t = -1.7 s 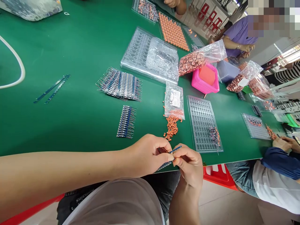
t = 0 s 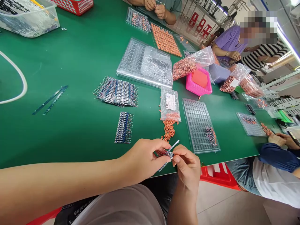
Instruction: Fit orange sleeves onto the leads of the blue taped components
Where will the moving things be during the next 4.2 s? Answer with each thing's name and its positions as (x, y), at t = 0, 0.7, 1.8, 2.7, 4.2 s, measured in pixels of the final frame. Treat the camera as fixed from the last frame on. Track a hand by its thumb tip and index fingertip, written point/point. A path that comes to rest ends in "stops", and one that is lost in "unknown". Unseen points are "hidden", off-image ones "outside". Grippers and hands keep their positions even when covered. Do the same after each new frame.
blue strip of leaded components: (169, 155) (168, 155) (160, 138) (168, 150) (168, 148)
leaded component with orange sleeve: (172, 156) (199, 149) hidden hidden hidden
small orange sleeve: hidden hidden (168, 143) (175, 148) (175, 147)
left hand: (171, 158)/(172, 153) (171, 154)/(167, 161) (166, 133)/(163, 137) (174, 150)/(172, 151) (173, 147)/(167, 149)
right hand: (175, 157)/(173, 155) (204, 154)/(201, 153) (170, 144)/(168, 146) (177, 150)/(176, 150) (176, 152)/(175, 147)

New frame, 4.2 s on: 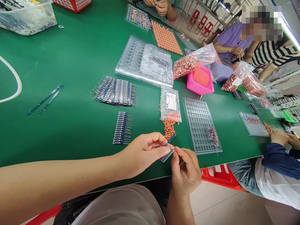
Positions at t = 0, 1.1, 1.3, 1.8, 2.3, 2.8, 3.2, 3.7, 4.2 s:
blue strip of leaded components: (167, 151) (171, 150) (170, 151) (169, 154) (168, 157) (167, 159) (166, 159) (168, 154) (170, 158)
small orange sleeve: (175, 149) (175, 152) (175, 153) (173, 155) (171, 160) (170, 164) (169, 163) (171, 157) (174, 160)
left hand: (172, 149)/(167, 151) (174, 152)/(171, 154) (173, 153)/(171, 154) (171, 153)/(169, 156) (170, 157)/(167, 163) (167, 160)/(164, 168) (167, 158)/(164, 167) (169, 154)/(167, 160) (169, 157)/(167, 165)
right hand: (176, 153)/(175, 149) (176, 155)/(175, 153) (176, 155)/(175, 153) (173, 156)/(174, 154) (171, 161)/(172, 157) (171, 163)/(171, 160) (169, 162)/(170, 159) (173, 157)/(171, 155) (175, 162)/(174, 159)

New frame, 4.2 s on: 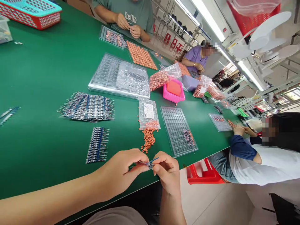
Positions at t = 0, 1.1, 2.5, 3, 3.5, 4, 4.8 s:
blue strip of leaded components: (149, 164) (145, 156) (145, 158) (146, 157) (148, 158) (150, 164) (150, 169)
small orange sleeve: (153, 166) (193, 135) hidden hidden hidden hidden hidden
left hand: (147, 163)/(146, 172) (147, 153)/(145, 160) (148, 157)/(146, 160) (147, 158)/(148, 160) (148, 157)/(150, 160) (145, 165)/(150, 164) (145, 169)/(151, 171)
right hand: (154, 167)/(153, 165) (194, 134)/(194, 133) (155, 159)/(154, 158) (155, 159)/(154, 159) (154, 160)/(152, 159) (155, 159)/(154, 161) (157, 159)/(156, 159)

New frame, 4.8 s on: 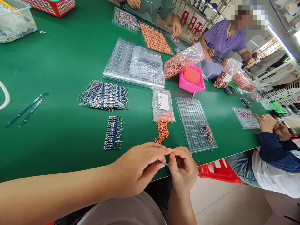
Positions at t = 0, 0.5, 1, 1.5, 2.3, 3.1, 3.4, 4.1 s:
blue strip of leaded components: (165, 164) (162, 151) (163, 151) (163, 151) (162, 153) (161, 158) stops
small orange sleeve: (171, 151) (168, 153) (167, 153) (167, 153) (167, 156) (164, 162) stops
left hand: (159, 164)/(166, 168) (164, 151)/(163, 154) (164, 153)/(162, 155) (164, 153)/(162, 156) (163, 154)/(161, 158) (164, 158)/(160, 165) (162, 158)/(159, 166) (161, 159)/(157, 167)
right hand: (172, 154)/(171, 154) (169, 155)/(168, 155) (168, 156)/(167, 156) (168, 156)/(167, 155) (167, 156)/(167, 158) (164, 162)/(164, 160) stops

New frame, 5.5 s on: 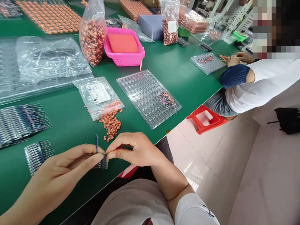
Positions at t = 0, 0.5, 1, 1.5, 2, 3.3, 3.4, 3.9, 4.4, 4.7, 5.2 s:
blue strip of leaded components: (100, 157) (108, 149) (105, 163) (79, 141) (74, 134) (85, 151) (84, 153) (100, 150) (105, 155) (105, 155) (102, 155)
small orange sleeve: (107, 154) (114, 148) (112, 161) (167, 95) hidden hidden hidden hidden hidden hidden hidden
left hand: (104, 153)/(104, 154) (104, 155)/(108, 150) (100, 166)/(106, 172) (80, 139)/(88, 143) (73, 133)/(81, 137) (86, 149)/(87, 151) (85, 153)/(86, 154) (89, 157)/(96, 155) (92, 160)/(96, 160) (92, 161)/(94, 163) (91, 160)/(93, 161)
right hand: (107, 155)/(108, 158) (114, 148)/(114, 151) (110, 164)/(114, 161) (167, 93)/(170, 94) (121, 139)/(118, 138) (114, 140)/(111, 141) (114, 141)/(108, 142) (118, 143)/(107, 143) (117, 143)/(113, 144) stops

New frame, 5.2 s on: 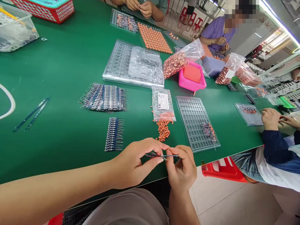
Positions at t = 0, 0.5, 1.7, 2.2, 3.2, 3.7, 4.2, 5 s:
blue strip of leaded components: (163, 156) (164, 163) (163, 150) (164, 150) (163, 153) (162, 154) (162, 154) (161, 157)
small orange sleeve: (168, 149) (170, 151) (168, 150) (169, 151) (168, 154) (168, 155) (168, 154) (166, 159)
left hand: (159, 158)/(162, 160) (157, 163)/(165, 166) (165, 151)/(163, 152) (165, 151)/(163, 151) (164, 153)/(162, 156) (165, 154)/(161, 157) (164, 154)/(161, 157) (163, 155)/(159, 162)
right hand: (170, 152)/(169, 151) (171, 153)/(171, 151) (169, 153)/(169, 152) (169, 153)/(170, 152) (169, 155)/(168, 154) (169, 155)/(168, 154) (168, 156)/(168, 155) (165, 160)/(165, 159)

